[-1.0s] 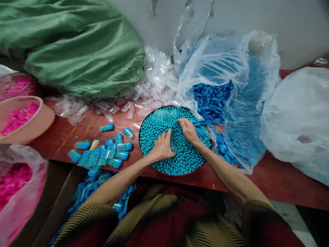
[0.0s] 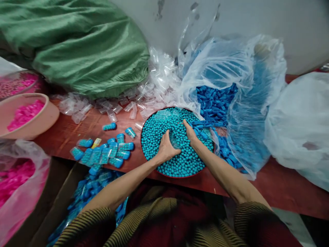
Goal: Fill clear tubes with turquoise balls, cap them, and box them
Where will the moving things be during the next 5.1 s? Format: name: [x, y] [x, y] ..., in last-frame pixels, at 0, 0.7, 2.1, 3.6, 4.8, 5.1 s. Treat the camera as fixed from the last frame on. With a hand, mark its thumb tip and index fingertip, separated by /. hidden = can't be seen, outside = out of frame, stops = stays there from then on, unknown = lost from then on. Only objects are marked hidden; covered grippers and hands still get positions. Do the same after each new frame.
clear plastic tube: [174, 140] [174, 143] [171, 149] [182, 151] [170, 153] [172, 153]
left hand: [180, 150]/[169, 130] [184, 151]/[169, 128] [171, 150]/[174, 147] [187, 156]/[184, 149] [176, 155]/[174, 149] [177, 155]/[178, 150]

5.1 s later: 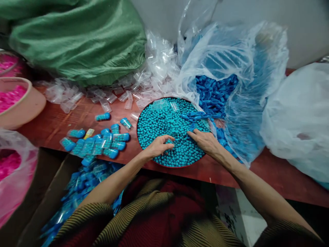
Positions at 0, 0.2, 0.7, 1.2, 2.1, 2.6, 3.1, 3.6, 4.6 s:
clear plastic tube: [169, 143] [168, 143] [170, 146] [169, 146] [170, 148] [167, 149] [165, 151] [120, 147] [117, 146]
blue plastic cap: [191, 131] [192, 130] [174, 140] [172, 140] [170, 140] [166, 141] [164, 143] [122, 147] [121, 147]
left hand: [174, 146]/[175, 141] [174, 145]/[173, 141] [175, 145]/[176, 137] [174, 146]/[176, 137] [173, 144]/[174, 136] [173, 144]/[172, 136] [171, 144]/[170, 142] [144, 136]/[143, 130] [173, 136]/[173, 134]
right hand: [195, 136]/[188, 135] [193, 135]/[191, 136] [180, 141]/[174, 139] [177, 144]/[174, 145] [166, 155]/[171, 132] [161, 157]/[167, 135] [158, 158]/[163, 138] [179, 135]/[179, 127] [187, 133]/[186, 131]

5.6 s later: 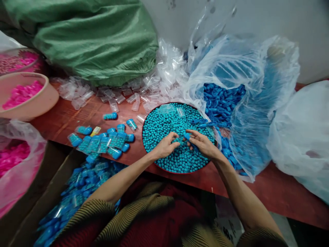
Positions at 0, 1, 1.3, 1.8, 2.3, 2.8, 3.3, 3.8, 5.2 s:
clear plastic tube: [177, 141] [175, 149] [175, 149] [174, 150] [177, 152] [150, 142] [134, 140] stops
blue plastic cap: [187, 136] [179, 141] [178, 141] [177, 143] [177, 142] [153, 137] [138, 136] stops
clear plastic tube: hidden hidden hidden hidden hidden hidden [172, 136] [174, 136] [176, 143]
blue plastic cap: hidden hidden hidden hidden hidden hidden [190, 125] [189, 132] [180, 138]
left hand: [179, 143]/[179, 139] [183, 146]/[183, 138] [182, 144]/[181, 139] [179, 147]/[179, 140] [180, 147]/[181, 139] [153, 141]/[154, 133] [175, 139]/[174, 133] [175, 139]/[175, 136] [179, 143]/[182, 132]
right hand: [188, 137]/[183, 132] [187, 146]/[179, 141] [185, 148]/[178, 142] [184, 139]/[185, 136] [169, 156]/[178, 135] [170, 151]/[170, 138] [193, 127]/[192, 128] [188, 134]/[186, 129] [184, 140]/[181, 143]

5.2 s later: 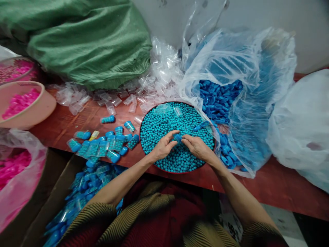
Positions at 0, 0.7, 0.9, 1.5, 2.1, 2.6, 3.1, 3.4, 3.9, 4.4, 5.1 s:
clear plastic tube: [174, 143] [172, 144] [172, 145] [171, 147] [170, 149] [175, 150] [173, 150] [173, 151] [147, 146] [126, 145] [126, 145]
blue plastic cap: [178, 137] [175, 139] [176, 140] [175, 141] [173, 143] [175, 140] [174, 141] [173, 142] [150, 141] [128, 137] [128, 137]
clear plastic tube: hidden hidden hidden hidden hidden hidden hidden hidden hidden [166, 135] [175, 136]
left hand: [177, 142]/[179, 132] [177, 146]/[178, 135] [177, 147]/[179, 136] [177, 152]/[179, 138] [178, 148]/[176, 139] [177, 147]/[177, 134] [178, 145]/[177, 137] [178, 146]/[176, 138] [153, 142]/[152, 138] [165, 138]/[165, 132] [178, 139]/[178, 135]
right hand: [182, 139]/[179, 143] [179, 141]/[179, 147] [178, 142]/[178, 148] [179, 142]/[178, 146] [183, 141]/[184, 134] [167, 156]/[174, 134] [166, 152]/[175, 134] [166, 157]/[172, 136] [160, 156]/[160, 138] [178, 134]/[178, 129] [201, 127]/[200, 126]

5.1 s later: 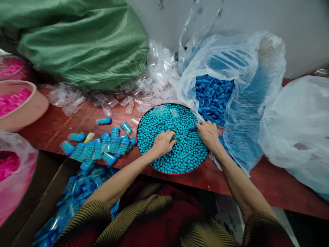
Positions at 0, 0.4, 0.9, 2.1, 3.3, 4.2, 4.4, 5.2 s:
clear plastic tube: [173, 138] [169, 137] [167, 140] [170, 147] [169, 149] [153, 143] [141, 142] [103, 140]
blue plastic cap: [192, 127] [182, 133] [185, 135] [173, 140] [169, 140] [154, 134] [142, 134] [103, 134]
left hand: [175, 141]/[175, 137] [172, 138]/[173, 137] [173, 139]/[173, 137] [174, 146]/[175, 137] [172, 146]/[173, 136] [157, 137]/[157, 130] unknown
right hand: [198, 129]/[197, 128] [186, 136]/[187, 135] [193, 140]/[184, 132] [178, 142]/[174, 141] [162, 158]/[170, 132] [198, 146]/[200, 140] [223, 152]/[227, 150] [207, 101]/[208, 99]

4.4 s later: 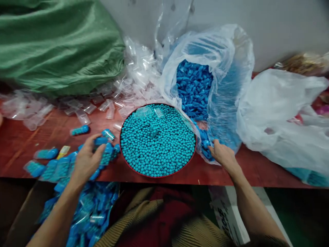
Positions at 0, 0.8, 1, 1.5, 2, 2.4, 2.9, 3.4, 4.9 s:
clear plastic tube: [124, 150] [80, 153] [77, 155] stops
blue plastic cap: [124, 141] [79, 146] stops
clear plastic tube: [154, 133] [154, 133] [154, 133] [151, 134] [154, 133] [154, 133] [153, 132] [153, 138] [153, 146]
handful of blue caps: hidden [194, 100] [190, 103] [182, 114] [171, 119] [184, 125] stops
blue plastic cap: hidden hidden hidden hidden hidden [168, 126] [163, 134] [159, 137] [155, 140]
right hand: [208, 145]/[211, 143] [189, 98]/[189, 96] [186, 100]/[185, 102] [179, 113]/[175, 112] [172, 119]/[167, 118] [166, 126]/[167, 125] [163, 134]/[158, 133] [162, 136]/[161, 138] [163, 143]/[160, 138]

